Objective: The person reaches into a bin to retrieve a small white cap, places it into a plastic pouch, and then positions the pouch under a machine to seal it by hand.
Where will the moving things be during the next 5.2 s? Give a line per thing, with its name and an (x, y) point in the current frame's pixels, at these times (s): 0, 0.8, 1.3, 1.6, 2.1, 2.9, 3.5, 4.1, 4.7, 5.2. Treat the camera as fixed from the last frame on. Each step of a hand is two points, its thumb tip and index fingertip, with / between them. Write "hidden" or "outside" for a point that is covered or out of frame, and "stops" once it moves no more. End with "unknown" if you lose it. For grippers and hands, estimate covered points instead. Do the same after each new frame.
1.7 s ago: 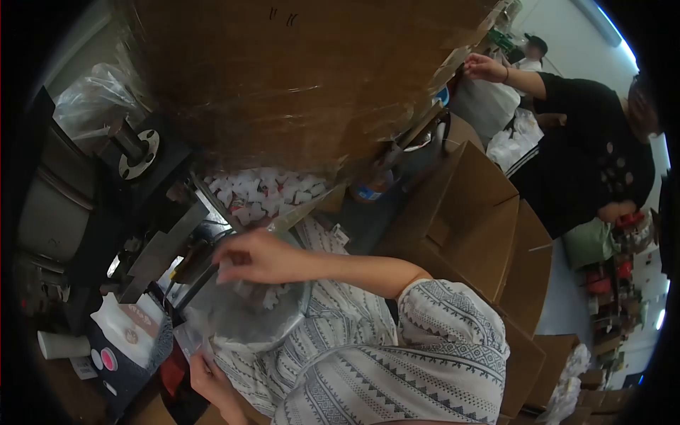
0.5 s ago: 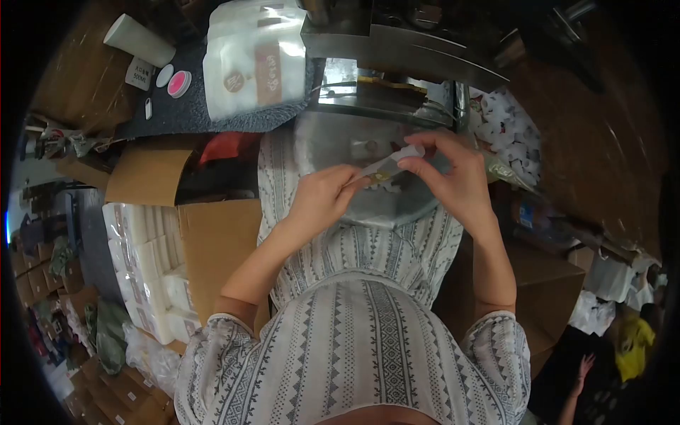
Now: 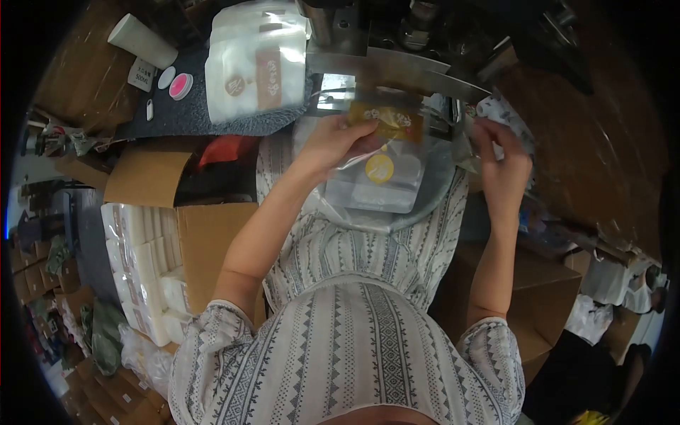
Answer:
clear pouch with yellow label: (379, 152) (364, 149) hidden hidden hidden hidden hidden hidden hidden hidden
clear pouch with yellow label: (257, 64) (278, 130) (310, 136) (324, 150) (384, 153) (381, 152) hidden hidden hidden hidden
clear pouch with yellow label: hidden (254, 67) (254, 67) (254, 67) (254, 67) (281, 120) (332, 151) (377, 152) (375, 151) hidden
clear pouch with yellow label: hidden hidden hidden hidden hidden (257, 67) (257, 67) (257, 67) (276, 135) (381, 159)
small white spout cap: hidden (389, 121) (393, 129) (392, 142) (389, 132) (383, 117) hidden hidden hidden hidden
small white spout cap: hidden hidden hidden hidden hidden (480, 129) (388, 148) hidden hidden hidden
small white spout cap: hidden hidden hidden hidden hidden hidden hidden hidden (413, 128) (427, 101)
left hand: (373, 116)/(375, 130) (270, 150)/(272, 138) (303, 159)/(304, 152) (318, 164)/(315, 159) (375, 123)/(376, 134) (263, 131)/(265, 120) (328, 159)/(328, 153) (368, 117)/(369, 123) (288, 146)/(290, 139) (382, 127)/(382, 129)
right hand: (468, 135)/(473, 118) (396, 132)/(391, 110) (404, 139)/(398, 117) (402, 148)/(396, 126) (462, 143)/(465, 119) (481, 142)/(486, 129) (400, 150)/(391, 132) (493, 144)/(498, 134) (417, 136)/(419, 113) (440, 131)/(442, 116)

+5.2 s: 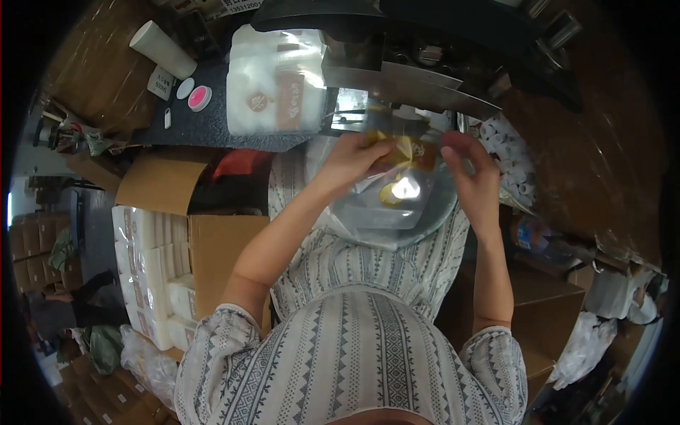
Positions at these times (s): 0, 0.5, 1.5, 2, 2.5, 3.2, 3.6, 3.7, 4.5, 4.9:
clear pouch with yellow label: (276, 85) (276, 85) (276, 85) (276, 85) (276, 85) (276, 85) (276, 97) (276, 112) (379, 194) (388, 172)
small white spout cap: hidden hidden hidden hidden hidden (500, 158) (491, 165) (489, 167) (405, 141) hidden
left hand: (391, 148)/(391, 149) (143, 186)/(171, 126) (166, 287)/(197, 231) (241, 169)/(265, 129) (275, 138)/(284, 121) (313, 172)/(318, 159) (307, 133)/(296, 108) (302, 142)/(292, 120) (380, 179)/(381, 176) (368, 126)/(364, 127)

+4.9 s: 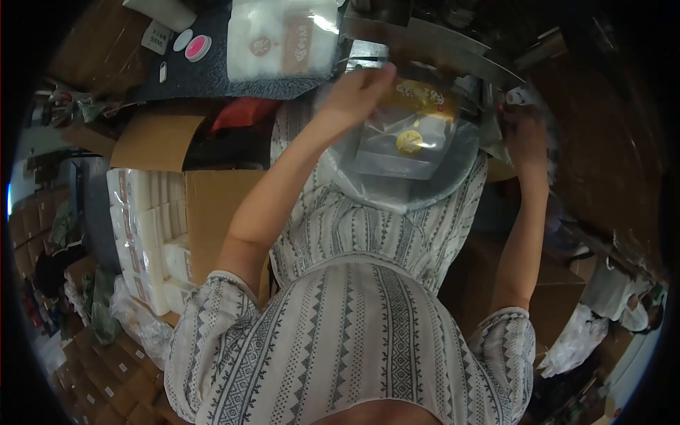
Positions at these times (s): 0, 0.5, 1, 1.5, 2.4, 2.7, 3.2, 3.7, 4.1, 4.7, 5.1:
clear pouch with yellow label: (283, 38) (311, 93) (403, 142) (409, 120) hidden hidden hidden hidden hidden hidden hidden
clear pouch with yellow label: hidden (283, 37) (283, 37) (284, 35) (355, 112) (406, 133) (390, 124) (390, 124) hidden hidden hidden
small white spout cap: hidden (465, 102) (437, 88) hidden hidden hidden hidden hidden hidden hidden hidden
small white spout cap: hidden hidden hidden hidden (424, 106) (442, 66) hidden hidden hidden hidden hidden
left hand: (387, 74)/(382, 77) (299, 110)/(298, 100) (400, 132)/(391, 134) (335, 72)/(315, 59) (346, 121)/(345, 113) (398, 111)/(395, 111) (306, 37)/(303, 44) (324, 28)/(301, 7) (317, 25)/(292, 5) unknown
right hand: (509, 120)/(509, 108) (476, 117)/(472, 94) (462, 103)/(459, 84) (519, 132)/(525, 129) (429, 114)/(424, 90) (477, 110)/(481, 90) (507, 131)/(520, 120) stops

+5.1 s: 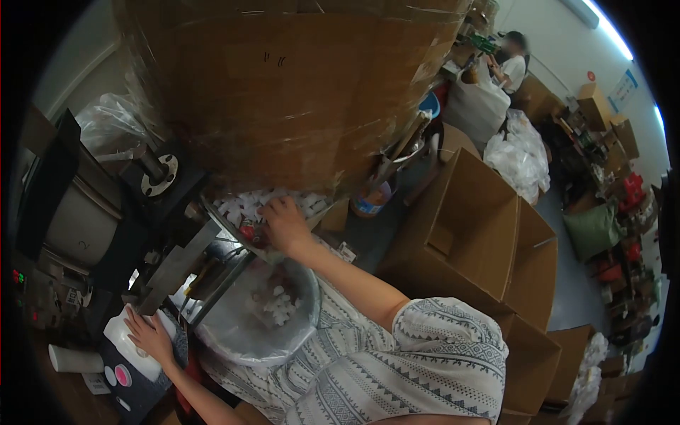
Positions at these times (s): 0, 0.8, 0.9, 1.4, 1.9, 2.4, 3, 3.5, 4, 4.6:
left hand: (151, 311)/(130, 305) (145, 316)/(130, 308) (145, 317)/(129, 308) (118, 334)/(102, 335) (127, 340)/(116, 339) (133, 337)/(125, 343) (123, 334)/(118, 341) (153, 356)/(147, 356) (142, 341)/(145, 326) (127, 341)/(125, 342)

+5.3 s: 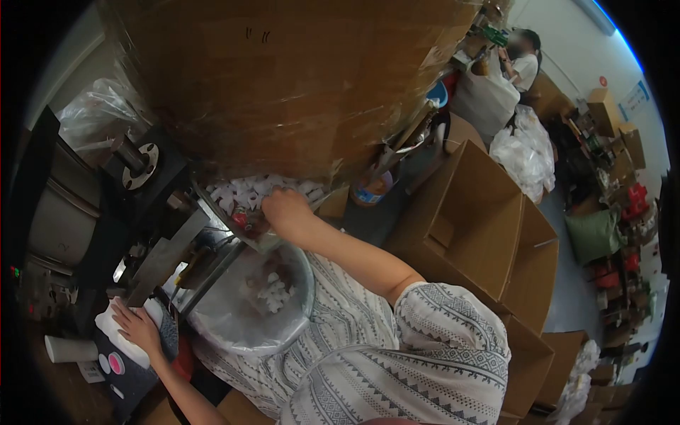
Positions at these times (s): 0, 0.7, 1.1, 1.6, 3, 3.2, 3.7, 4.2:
clear pouch with yellow label: (130, 327) (133, 329) (145, 328) (179, 346) (193, 320) (193, 320) hidden hidden
clear pouch with yellow label: hidden hidden hidden (133, 333) (171, 347) (178, 331) (229, 311) (224, 294)
small white spout cap: hidden hidden hidden (227, 274) hidden (187, 281) hidden hidden
small white spout cap: hidden hidden hidden hidden (222, 241) (215, 254) (197, 273) hidden
left hand: (135, 307)/(117, 303) (167, 328)/(148, 320) (178, 350)/(160, 336) (191, 354)/(185, 350) (176, 356)/(173, 355) (184, 351)/(178, 346) (220, 315)/(219, 313) (166, 316)/(139, 318)
right hand: (270, 219)/(272, 213) (272, 215)/(273, 208) (273, 210)/(276, 206) (228, 277)/(218, 264) (224, 240)/(217, 230) (221, 253)/(212, 244) (209, 272)/(199, 260) (264, 212)/(261, 200)

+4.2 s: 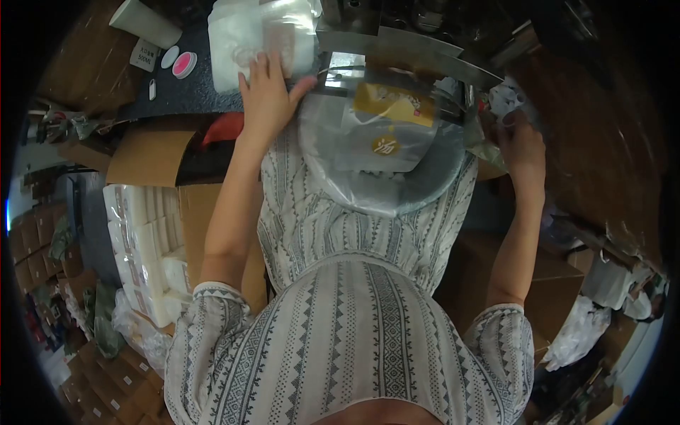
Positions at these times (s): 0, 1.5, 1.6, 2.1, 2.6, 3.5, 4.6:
clear pouch with yellow label: (262, 45) (364, 147) (373, 154) (389, 138) (386, 139) hidden hidden
clear pouch with yellow label: hidden (261, 42) (261, 42) (261, 42) (286, 104) (390, 123) hidden
clear pouch with yellow label: hidden hidden hidden hidden (262, 41) (260, 40) (341, 131)
left hand: (308, 74)/(277, 47) (353, 148)/(348, 143) (364, 154)/(359, 148) (378, 93)/(377, 107) (290, 120)/(291, 115) (319, 64)/(302, 51) (348, 143)/(348, 137)
right hand: (501, 131)/(509, 123) (422, 143)/(415, 120) (417, 141)/(410, 120) (504, 130)/(507, 119) (437, 117)/(436, 98) (509, 133)/(519, 129) (408, 129)/(405, 106)

